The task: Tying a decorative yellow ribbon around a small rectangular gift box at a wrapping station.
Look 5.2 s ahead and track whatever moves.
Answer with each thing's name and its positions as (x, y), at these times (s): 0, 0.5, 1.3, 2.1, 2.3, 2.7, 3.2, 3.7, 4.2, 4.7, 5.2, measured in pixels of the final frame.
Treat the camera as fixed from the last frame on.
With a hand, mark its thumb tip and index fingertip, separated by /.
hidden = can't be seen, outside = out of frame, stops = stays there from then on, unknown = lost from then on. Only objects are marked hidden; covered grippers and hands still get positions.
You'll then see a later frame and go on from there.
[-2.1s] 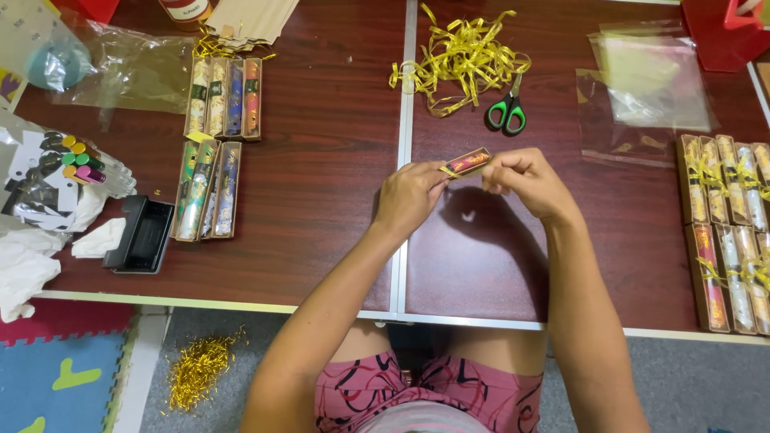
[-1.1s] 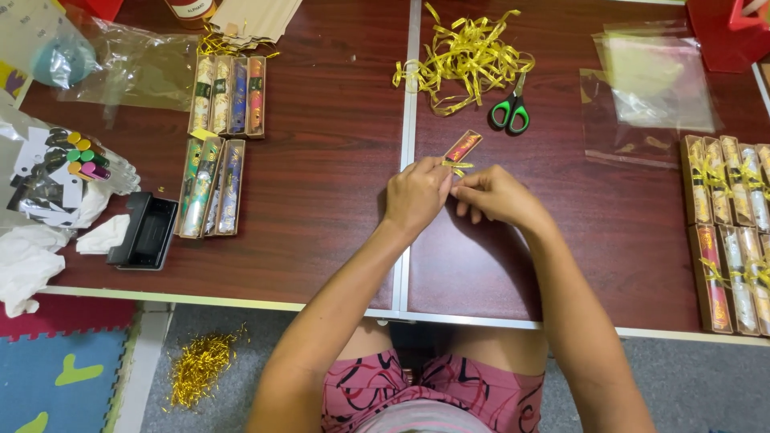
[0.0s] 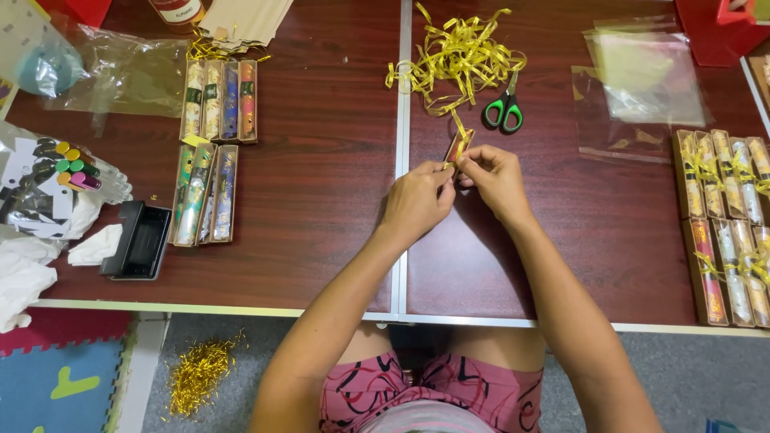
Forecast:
strip of yellow ribbon: (458, 156) (458, 158) (455, 156) (454, 161) (452, 162) (448, 163) (442, 165) (444, 167) stops
left hand: (448, 182)/(457, 172) (447, 184)/(454, 168) (438, 173)/(458, 160) (445, 175)/(453, 168) (444, 173)/(450, 164) (443, 173)/(446, 163) (442, 176)/(441, 149) (442, 175)/(444, 156) (442, 171)/(445, 161) stops
right hand: (458, 160)/(457, 158) (459, 164)/(458, 163) (456, 166)/(455, 166) (455, 167)/(456, 165) (452, 171)/(453, 166) (453, 172)/(451, 163) (447, 173)/(441, 164) (445, 172)/(441, 163) (451, 172)/(448, 168) (450, 171)/(449, 166) (451, 165)/(447, 160)

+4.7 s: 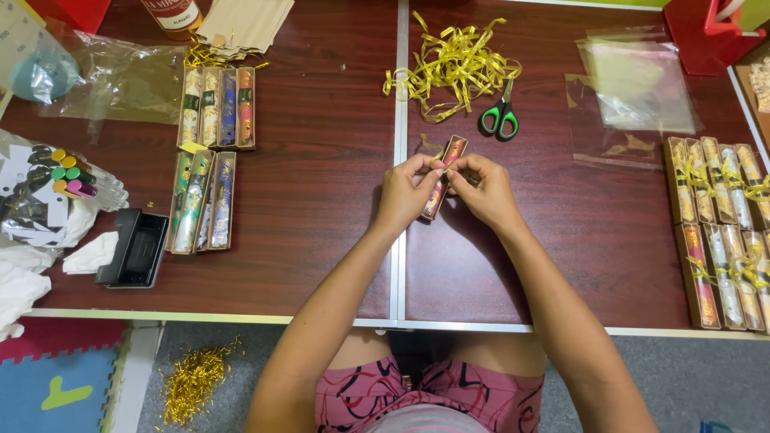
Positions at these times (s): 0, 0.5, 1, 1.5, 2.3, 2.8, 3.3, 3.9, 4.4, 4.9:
right hand: (447, 175)/(446, 170) (448, 170)/(444, 164) (450, 168)/(448, 164) (448, 169)/(448, 163) (448, 169)/(454, 164) (446, 179)/(445, 173) (450, 174)/(448, 174) (445, 181)/(449, 187) stops

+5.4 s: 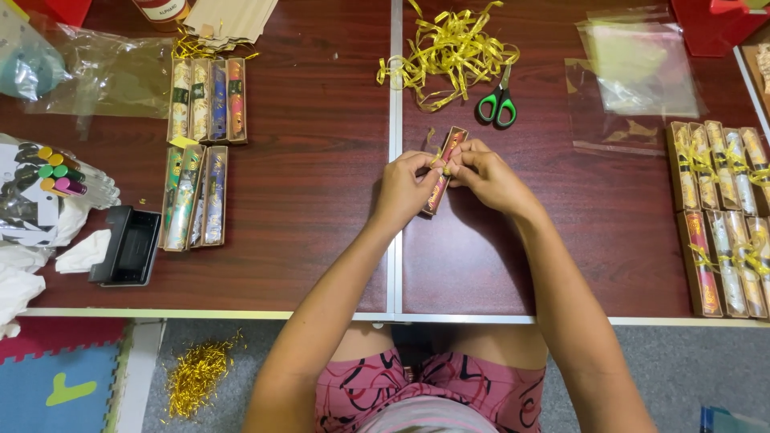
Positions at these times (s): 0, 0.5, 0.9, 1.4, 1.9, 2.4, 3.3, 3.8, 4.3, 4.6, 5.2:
right hand: (449, 170)/(448, 177) (449, 170)/(447, 165) (447, 174)/(445, 159) (450, 183)/(445, 172) (447, 173)/(441, 168) (448, 175)/(444, 167) (443, 174)/(446, 169) (456, 168)/(451, 164) (467, 175)/(462, 173) (466, 179)/(461, 176) (464, 185)/(462, 183)

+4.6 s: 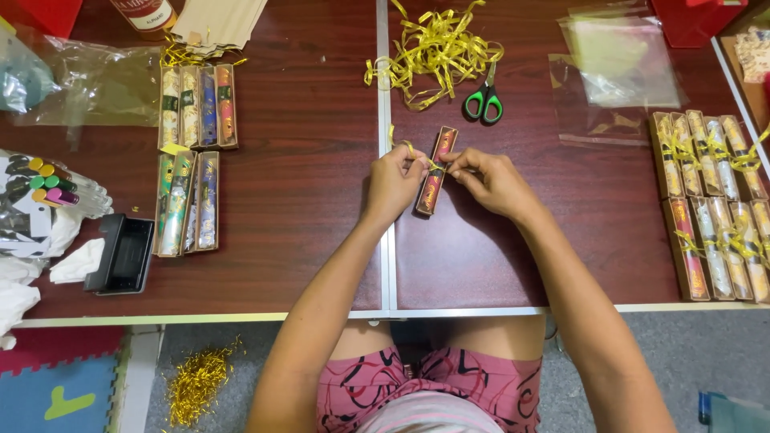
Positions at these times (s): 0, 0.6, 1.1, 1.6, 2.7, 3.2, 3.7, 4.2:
left hand: (420, 162)/(426, 158) (418, 162)/(424, 158) (414, 162)/(418, 161) (425, 167)/(423, 155) (419, 163)/(418, 163) (423, 166)/(420, 164) (430, 168)/(429, 168) (437, 174)/(436, 173)

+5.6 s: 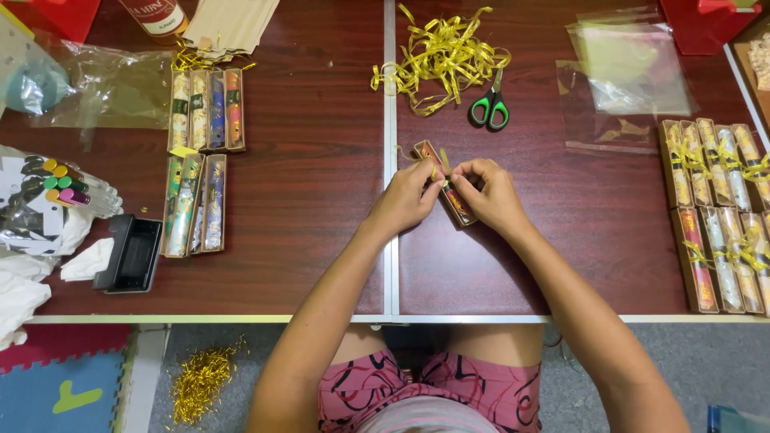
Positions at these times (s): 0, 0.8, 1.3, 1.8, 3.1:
strip of yellow ribbon: (444, 178) (442, 174) (434, 161) (444, 169) (444, 171)
left hand: (441, 183)/(439, 181) (440, 174)/(444, 163) stops
right hand: (454, 178)/(453, 174) (445, 178)/(446, 175) (453, 171)/(439, 163) (447, 170)/(446, 165) (452, 165)/(456, 166)

